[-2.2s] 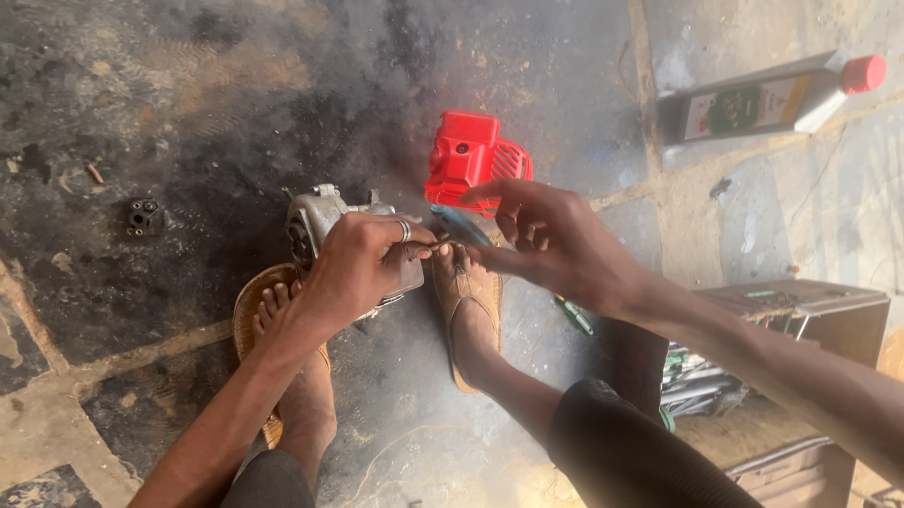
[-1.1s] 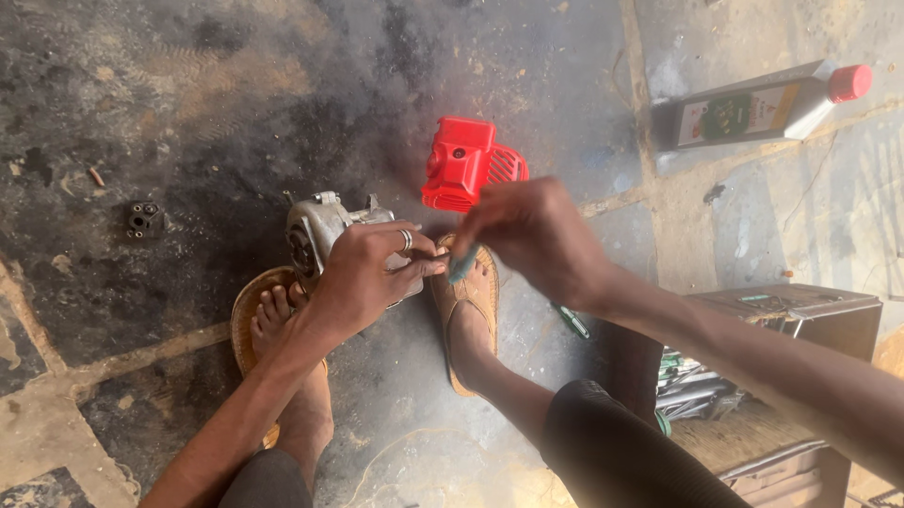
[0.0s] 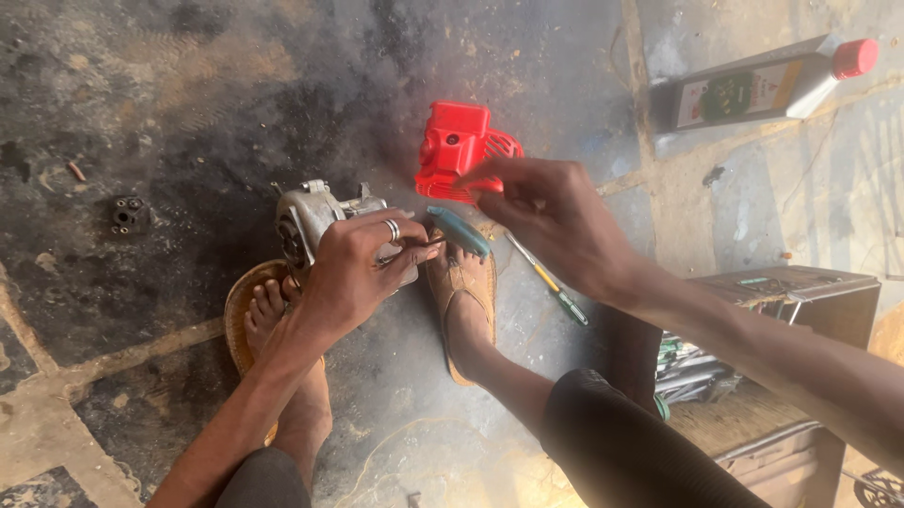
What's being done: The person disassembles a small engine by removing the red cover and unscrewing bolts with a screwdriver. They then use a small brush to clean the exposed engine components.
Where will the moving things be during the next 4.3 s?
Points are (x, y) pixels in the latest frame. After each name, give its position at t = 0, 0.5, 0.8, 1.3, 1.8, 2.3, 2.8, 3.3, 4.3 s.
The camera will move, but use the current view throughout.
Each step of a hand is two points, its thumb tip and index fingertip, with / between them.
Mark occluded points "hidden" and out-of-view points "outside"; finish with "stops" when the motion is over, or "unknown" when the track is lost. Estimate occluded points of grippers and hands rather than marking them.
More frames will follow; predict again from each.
teal T-handle wrench: (456, 231) (455, 223) (453, 224) (452, 221) (457, 224) (453, 219) (447, 221) (444, 218) (440, 227)
left hand: (430, 253)/(424, 235) (429, 243)/(426, 230) (430, 245)/(427, 230) (429, 247)/(429, 230) (427, 245)/(428, 230) (426, 244)/(426, 225) (421, 242)/(420, 227) (417, 247)/(413, 229) (411, 247)/(402, 225)
right hand: (474, 212)/(464, 205) (477, 229)/(469, 236) (465, 233)/(447, 234) (443, 235)/(441, 210) (465, 224)/(459, 198) (446, 235)/(452, 190) (450, 231)/(455, 193) (448, 246)/(450, 200) (460, 255)/(440, 219)

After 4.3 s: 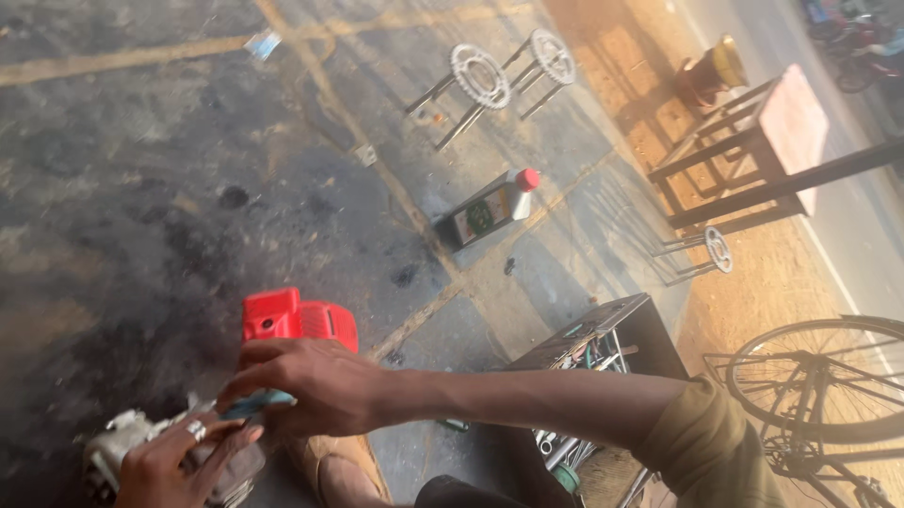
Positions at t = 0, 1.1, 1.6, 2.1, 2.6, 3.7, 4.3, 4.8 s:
teal T-handle wrench: (254, 405) (213, 388) (208, 395) (204, 402) (234, 415) (253, 398) (252, 401) (257, 414)
left hand: (244, 433)/(228, 415) (269, 418)/(260, 400) (265, 415)/(267, 398) (209, 449)/(220, 431) (242, 438)/(224, 433) (224, 440)/(234, 419) (227, 439)/(238, 425) (225, 466)/(211, 450)
right hand: (262, 431)/(229, 408) (263, 435)/(217, 429) (216, 395)/(189, 366) (252, 431)/(198, 377) (241, 402)/(193, 377) (255, 463)/(181, 388) (254, 496)/(169, 390) (245, 441)/(220, 420)

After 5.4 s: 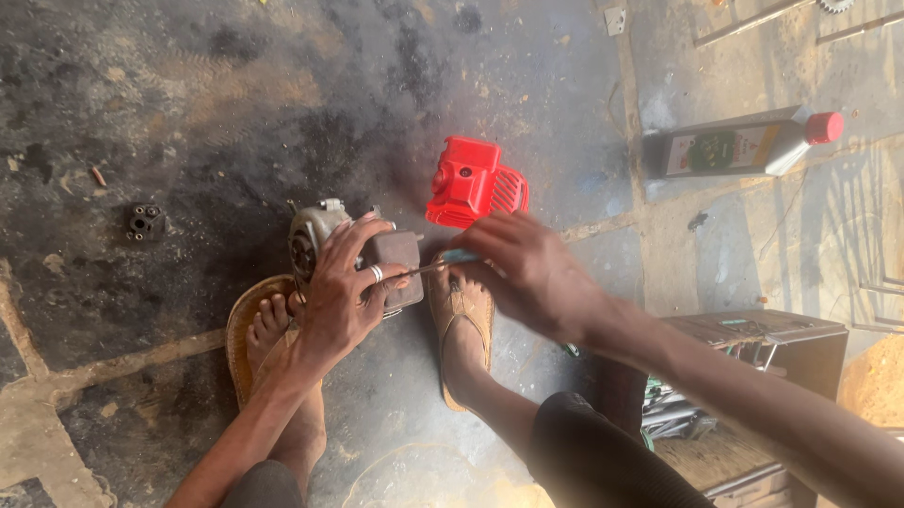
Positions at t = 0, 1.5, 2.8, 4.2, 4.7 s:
teal T-handle wrench: (452, 260) (489, 262) (460, 266) (472, 274) (488, 245)
left hand: (393, 282)/(402, 273) (414, 327)/(407, 246) (409, 314)/(391, 232) (443, 287)/(453, 259) (444, 270)/(460, 259)
right hand: (460, 271)/(457, 251) (498, 248)/(501, 231) (464, 241)/(486, 230) (506, 280)/(492, 259) (500, 254)/(494, 220)

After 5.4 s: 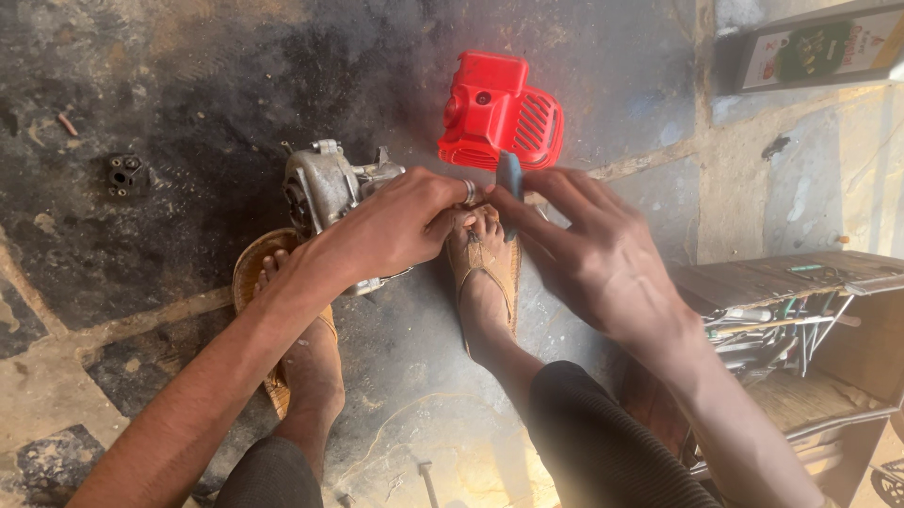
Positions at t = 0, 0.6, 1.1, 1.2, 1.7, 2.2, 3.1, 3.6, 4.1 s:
left hand: (454, 221)/(466, 215) (471, 208)/(474, 196) (488, 216)/(471, 194) (476, 225)/(474, 194) (453, 211)/(460, 199) (469, 216)/(455, 202) (453, 215)/(456, 199) (441, 216)/(460, 204) (432, 216)/(461, 201)
right hand: (525, 239)/(500, 194) (511, 232)/(523, 195) (472, 211)/(478, 191) (470, 209)/(478, 186) (472, 207)/(468, 190) (465, 211)/(470, 184) (459, 207)/(474, 195) (464, 201)/(469, 188) (471, 204)/(464, 193)

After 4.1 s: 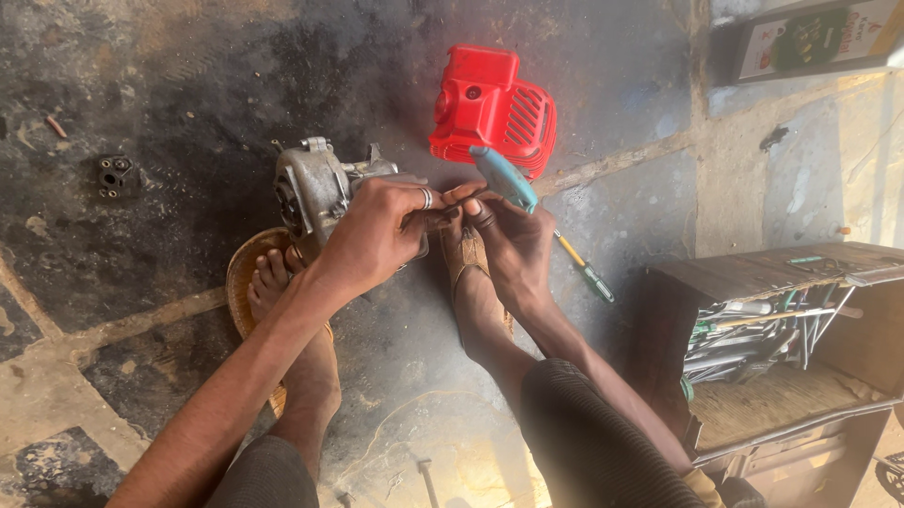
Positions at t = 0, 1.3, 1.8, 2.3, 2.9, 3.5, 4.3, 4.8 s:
teal T-handle wrench: (503, 181) (510, 195) (501, 191) (504, 198) (507, 206) (509, 201) (509, 179) (520, 191)
left hand: (430, 217)/(458, 202) (459, 221)/(471, 201) stops
right hand: (467, 205)/(461, 195) (513, 204)/(491, 191) (512, 208)/(526, 160) (527, 198)/(535, 170) (515, 215)/(532, 179) (515, 226)/(520, 173) (514, 203)/(527, 154) (529, 185)/(527, 159)

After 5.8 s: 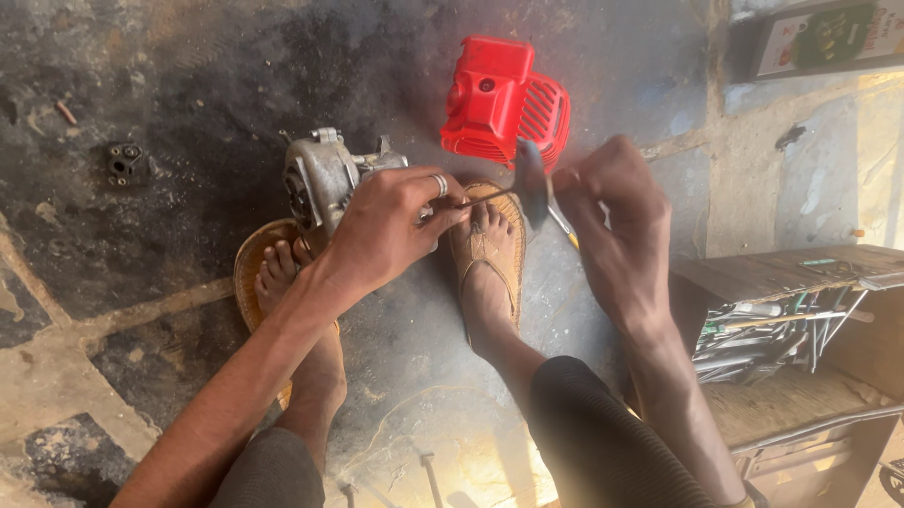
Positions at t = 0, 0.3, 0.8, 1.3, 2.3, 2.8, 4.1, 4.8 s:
teal T-handle wrench: (530, 186) (521, 203) (528, 204) (535, 206) (528, 214) (524, 182) (519, 172) (529, 170)
right hand: (549, 187)/(548, 162) (540, 224)/(541, 193) (539, 228)/(542, 182) (528, 224)/(544, 175) (545, 216)/(532, 192) (540, 196)/(550, 156) (480, 200)/(471, 185) (485, 198)/(481, 181)

